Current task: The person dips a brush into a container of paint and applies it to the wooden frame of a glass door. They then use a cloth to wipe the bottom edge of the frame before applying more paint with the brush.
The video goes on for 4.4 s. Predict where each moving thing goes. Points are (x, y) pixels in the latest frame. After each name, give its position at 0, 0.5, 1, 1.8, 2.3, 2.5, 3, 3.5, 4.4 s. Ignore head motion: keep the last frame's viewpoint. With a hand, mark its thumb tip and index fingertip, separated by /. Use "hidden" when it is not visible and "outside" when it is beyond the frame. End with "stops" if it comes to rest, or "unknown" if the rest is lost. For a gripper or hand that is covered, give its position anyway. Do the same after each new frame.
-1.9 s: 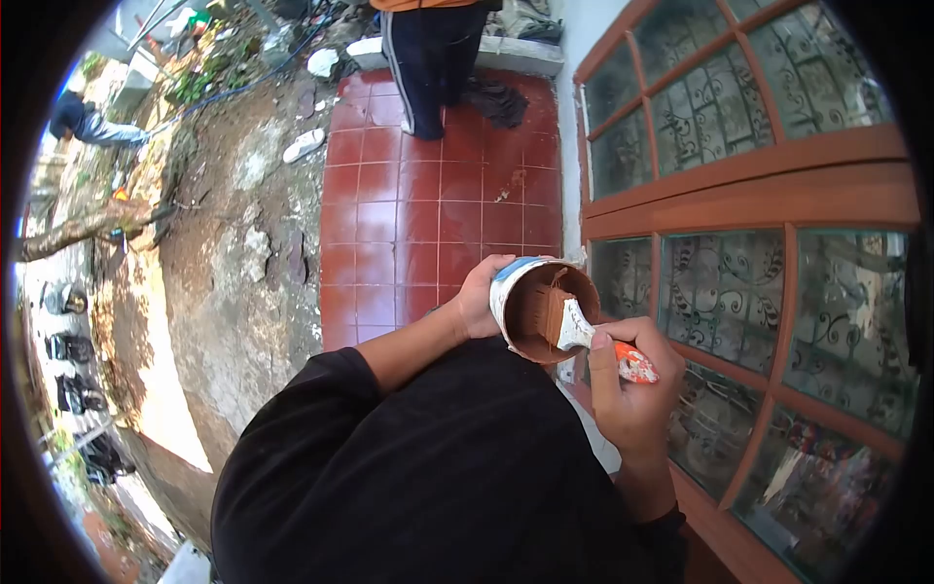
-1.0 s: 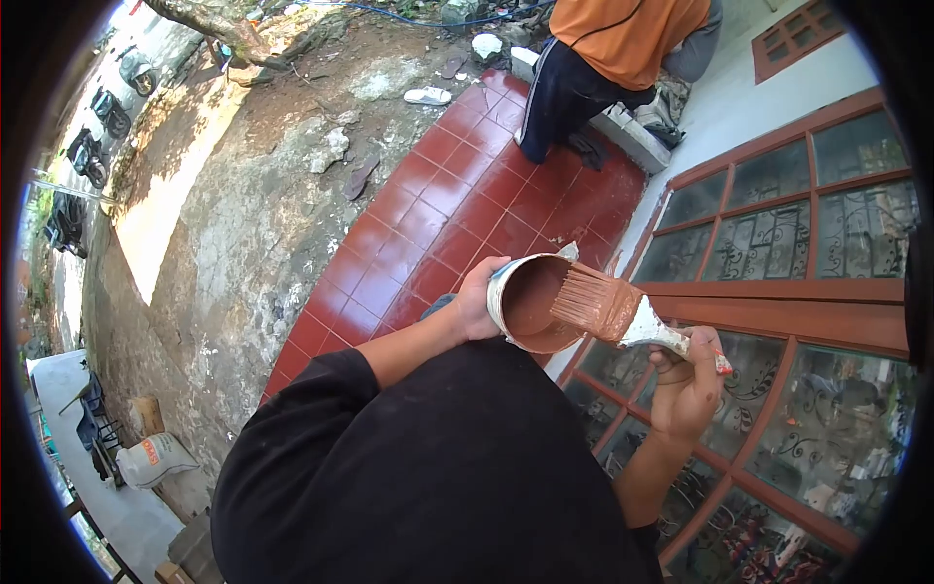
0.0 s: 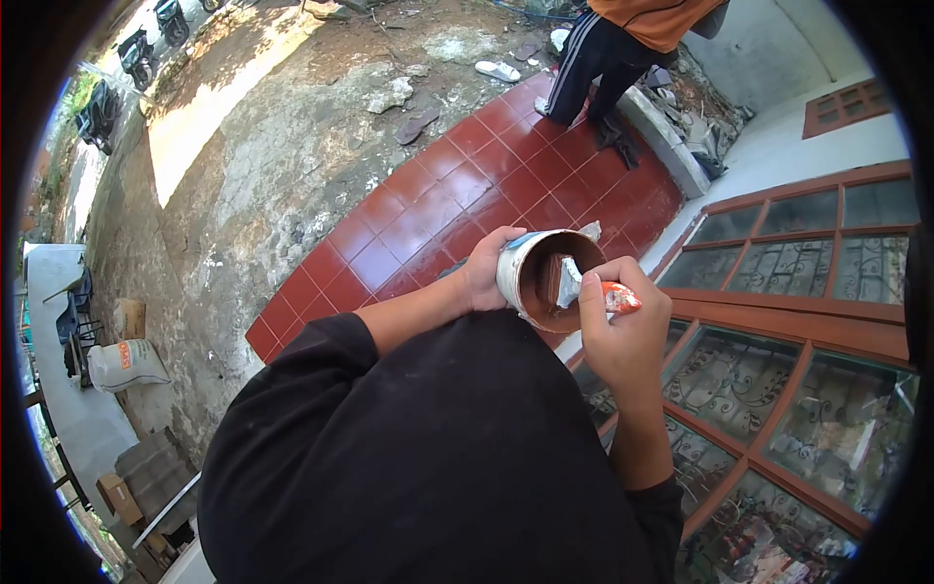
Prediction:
small paint can: (552, 279) (547, 263) (519, 212) (485, 198) (491, 209) (515, 221) (617, 309) (633, 350) (567, 237)
paintbrush with white and orange handle: (575, 288) (589, 271) (517, 192) (479, 166) (557, 188) (594, 231) (665, 381) (637, 450) (619, 319)
left hand: (522, 226)/(558, 246) (520, 212)/(555, 230) (485, 164)/(523, 179) (444, 156)/(485, 166) (457, 166)/(500, 177) (485, 174)/(525, 190) (619, 258)/(647, 289) (657, 309)/(664, 346) (568, 192)/(592, 224)
right hand: (591, 278)/(598, 285) (622, 267)/(622, 281) (535, 181)/(545, 189) (500, 151)/(508, 161) (621, 178)/(610, 180) (653, 240)/(641, 238) (686, 416)/(681, 404) (640, 500)/(640, 490) (646, 369)/(634, 357)

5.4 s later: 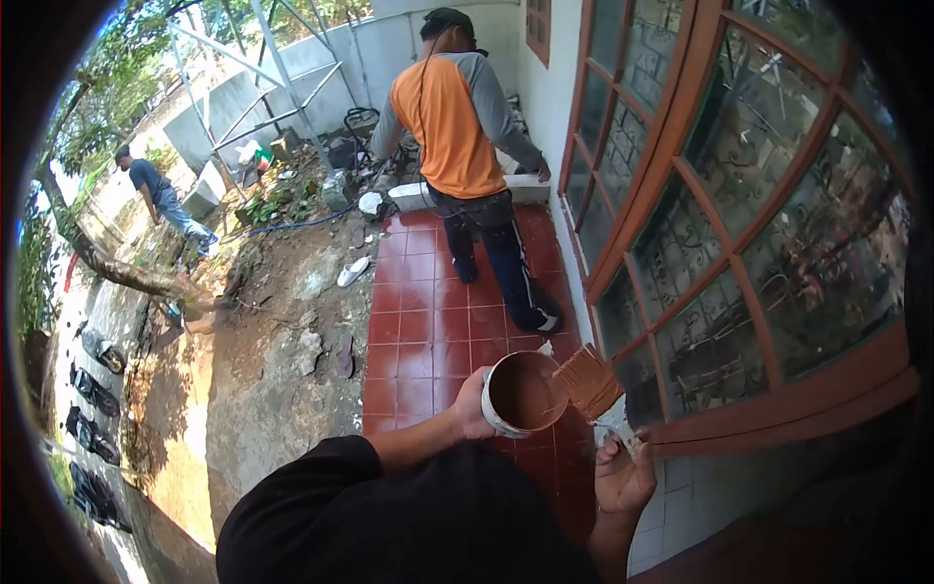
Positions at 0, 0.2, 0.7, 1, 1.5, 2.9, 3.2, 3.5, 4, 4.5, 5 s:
small paint can: (524, 394) (566, 410) (640, 373) (586, 351) (552, 326) (548, 334) (541, 332) (538, 328) (531, 324) (540, 338) (554, 350)
paintbrush with white and orange handle: (613, 415) (647, 447) (766, 468) (765, 437) (834, 439) (765, 433) (792, 435) (854, 398) (742, 436) (878, 379) (776, 428)
left hand: (501, 365)/(537, 370) (568, 376)/(595, 398) (640, 345)/(666, 376) (585, 323)/(608, 354) (548, 306)/(569, 338) (549, 313)/(563, 348) (543, 313)/(556, 346) (535, 303)/(556, 343) (528, 303)/(548, 335) (540, 314)/(558, 348) (552, 329)/(573, 361)
right hand: (648, 446)/(640, 429) (670, 491)/(664, 467) (743, 522)/(750, 503) (747, 478)/(749, 465) (816, 480)/(821, 471) (753, 455)/(756, 452) (780, 461)/(781, 460) (847, 429)/(847, 428) (739, 453)/(741, 453) (852, 421)/(870, 401) (752, 457)/(765, 443)

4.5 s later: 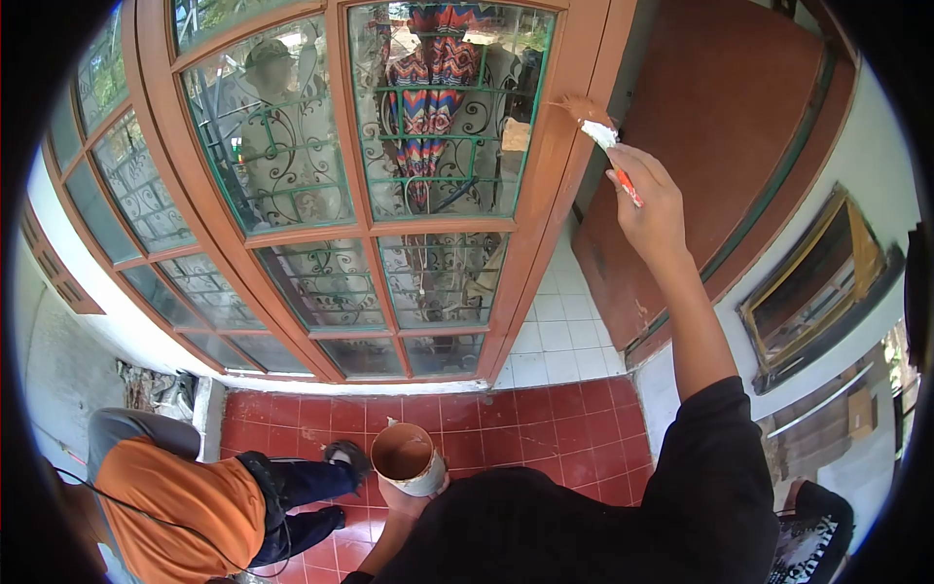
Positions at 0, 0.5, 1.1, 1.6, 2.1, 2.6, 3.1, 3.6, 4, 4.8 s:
small paint can: (407, 458) (423, 446) (437, 442) (439, 449) (426, 452) (408, 455) (406, 460) (412, 451) (420, 450) (433, 456)
paintbrush with white and orange handle: (600, 136) (564, 240) (607, 109) (598, 105) (577, 137) (614, 40) (556, 230) (593, 94) (580, 155) (594, 121)
left hand: (381, 455)/(419, 442) (399, 445)/(435, 428) (416, 445)/(448, 426) (415, 446)/(454, 434) (401, 450)/(438, 436) (384, 452)/(418, 438) (382, 457)/(416, 441) (391, 450)/(428, 436) (397, 450)/(434, 432) (411, 456)/(448, 440)
right hand: (617, 174)/(614, 153) (581, 268)/(574, 254) (622, 147)/(619, 133) (620, 135)/(615, 119) (599, 176)/(592, 159) (638, 75)/(634, 57) (574, 256)/(567, 244) (611, 132)/(605, 115) (600, 188)/(592, 173) (615, 156)/(605, 140)

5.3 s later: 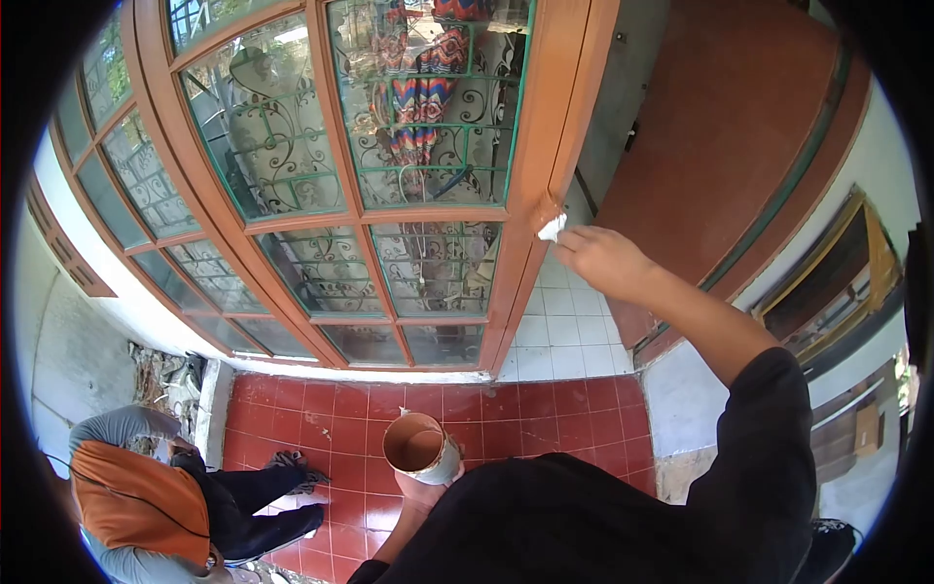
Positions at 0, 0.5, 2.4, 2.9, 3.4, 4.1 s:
small paint can: (420, 448) (418, 454) (470, 431) (413, 398) (376, 392) (385, 398)
paintbrush with white and orange handle: (553, 228) (578, 72) (571, 291) (560, 226) (522, 309) (522, 283)
left hand: (397, 445)/(435, 432) (394, 450)/(431, 437) (509, 429)/(488, 416) (391, 393)/(433, 382) (353, 379)/(395, 376) (363, 386)/(408, 384)
right hand: (579, 256)/(570, 248) (601, 116)/(587, 96) (583, 322)/(575, 320) (571, 255)/(553, 261) (527, 314)/(517, 319) (527, 294)/(516, 301)

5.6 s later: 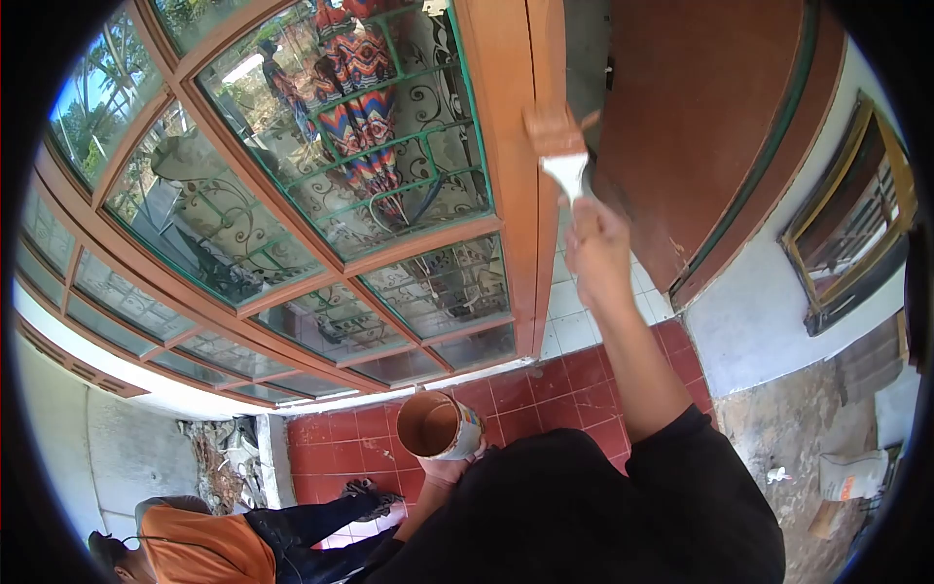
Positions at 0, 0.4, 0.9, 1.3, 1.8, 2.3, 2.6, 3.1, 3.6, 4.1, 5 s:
paintbrush with white and orange handle: (565, 169) (556, 285) (570, 203) (565, 291) (648, 49) (567, 269) outside (575, 265) (591, 101) (604, 120) (596, 146)
left hand: (413, 424)/(453, 407) (412, 430)/(453, 414) (419, 424)/(465, 409) (417, 423)/(461, 410) (430, 415)/(473, 402) (420, 421)/(467, 409) (423, 420)/(467, 405) (406, 436)/(443, 413) (410, 435)/(450, 414) (413, 429)/(452, 407) (418, 432)/(461, 409)
right hand: (580, 206)/(562, 216) (564, 296)/(555, 304) (578, 239)/(571, 253) (574, 310)/(572, 312) (666, 112)/(655, 93) (583, 288)/(586, 283) (658, 62)/(649, 40) (599, 277)/(602, 276) (622, 144)/(619, 128) (633, 162)/(628, 135) (621, 187)/(614, 161)

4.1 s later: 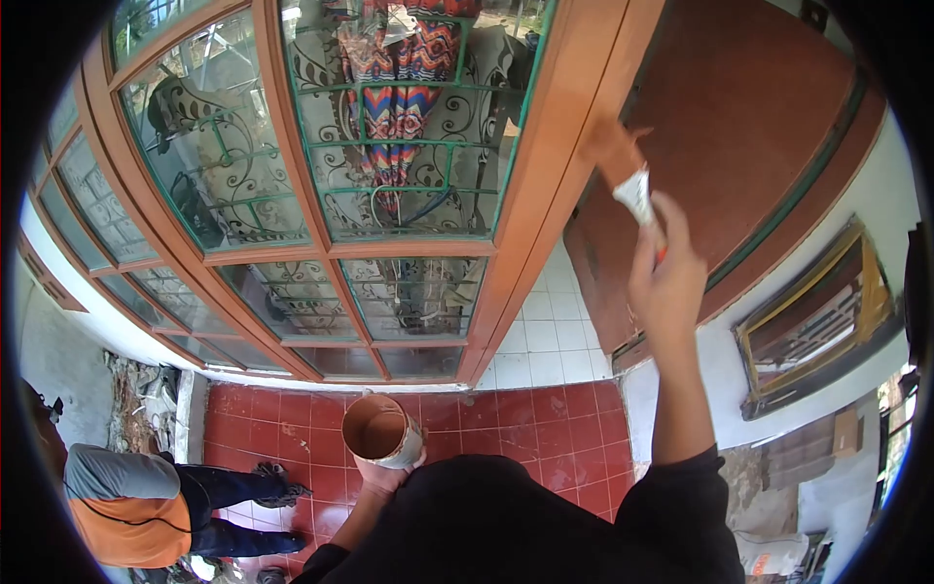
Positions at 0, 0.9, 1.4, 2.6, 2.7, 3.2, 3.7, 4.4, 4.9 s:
small paint can: (381, 431) (391, 438) (401, 431) (398, 439) (398, 441) (402, 457) (409, 474) (369, 435) (327, 429)
paintbrush with white and orange handle: (633, 191) (614, 210) (685, 120) (541, 276) (518, 319) (568, 275) (509, 381) (534, 278) (499, 340)
left hand: (353, 427)/(398, 414) (359, 432)/(407, 418) (371, 423)/(413, 412) (371, 431)/(416, 420) (371, 435)/(416, 423) (376, 454)/(416, 436) (380, 473)/(417, 449) (339, 428)/(381, 409) (304, 424)/(344, 411)
right hand: (646, 234)/(649, 210) (625, 251)/(625, 227) (691, 175)/(689, 152) (550, 311)/(548, 292) (525, 344)/(524, 328) (571, 308)/(577, 294) (504, 380)/(500, 390) (536, 295)/(521, 306) (504, 341)/(494, 352)

